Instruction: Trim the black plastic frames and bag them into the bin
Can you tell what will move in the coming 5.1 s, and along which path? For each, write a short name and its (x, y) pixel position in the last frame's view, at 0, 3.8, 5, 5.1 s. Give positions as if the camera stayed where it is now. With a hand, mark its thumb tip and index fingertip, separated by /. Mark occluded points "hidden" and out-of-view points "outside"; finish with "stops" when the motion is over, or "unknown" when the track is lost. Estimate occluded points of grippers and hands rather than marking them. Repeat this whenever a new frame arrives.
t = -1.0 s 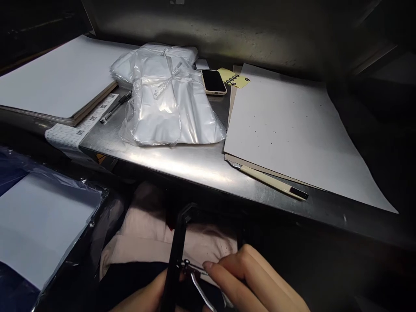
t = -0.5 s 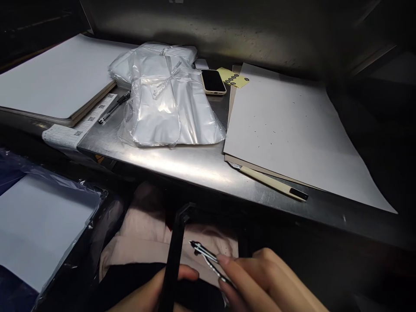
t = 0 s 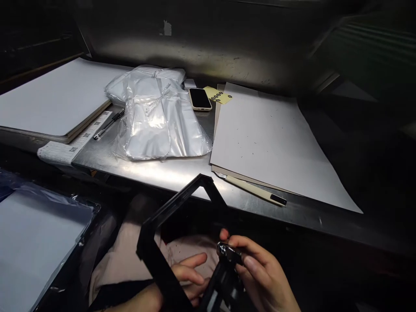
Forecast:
black plastic frame: (188, 247) (187, 276) (185, 284) (185, 284)
metal nail clipper: (233, 254) (204, 300) (203, 285) (199, 282)
left hand: outside/(194, 279) (171, 306)/(191, 264) (169, 307)/(191, 271) (172, 306)/(194, 275)
right hand: (243, 254)/(228, 245) (220, 294)/(211, 282) (220, 302)/(209, 283) (217, 296)/(206, 281)

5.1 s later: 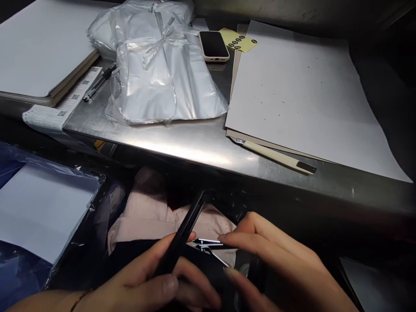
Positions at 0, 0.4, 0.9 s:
black plastic frame: (198, 251) (195, 251) (194, 243)
metal nail clipper: (213, 249) (203, 247) (199, 244)
left hand: (184, 272)/(208, 242) (187, 275)/(211, 243) (181, 272)/(200, 234)
right hand: (234, 262)/(222, 249) (217, 265)/(210, 251) (220, 251)/(208, 250)

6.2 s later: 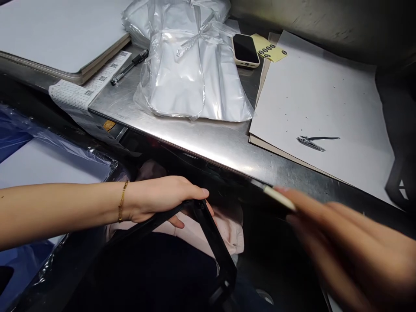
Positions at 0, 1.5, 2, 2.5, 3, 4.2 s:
black plastic frame: (176, 256) (165, 248) (165, 240) (154, 198) (140, 195) (151, 233)
cream-handled craft knife: (286, 202) (296, 163) stops
clear plastic bag: hidden hidden hidden hidden (189, 74) (210, 198)
left hand: (212, 191)/(222, 218) (211, 183)/(212, 204) (191, 181)/(196, 195) (142, 189)/(133, 194) (129, 176)/(122, 193) (139, 206)/(148, 201)
right hand: (290, 218)/(270, 184) (213, 210)/(206, 210) (217, 252)/(207, 249) (224, 146)/(218, 146) (223, 80)/(222, 87) (221, 188)/(219, 200)

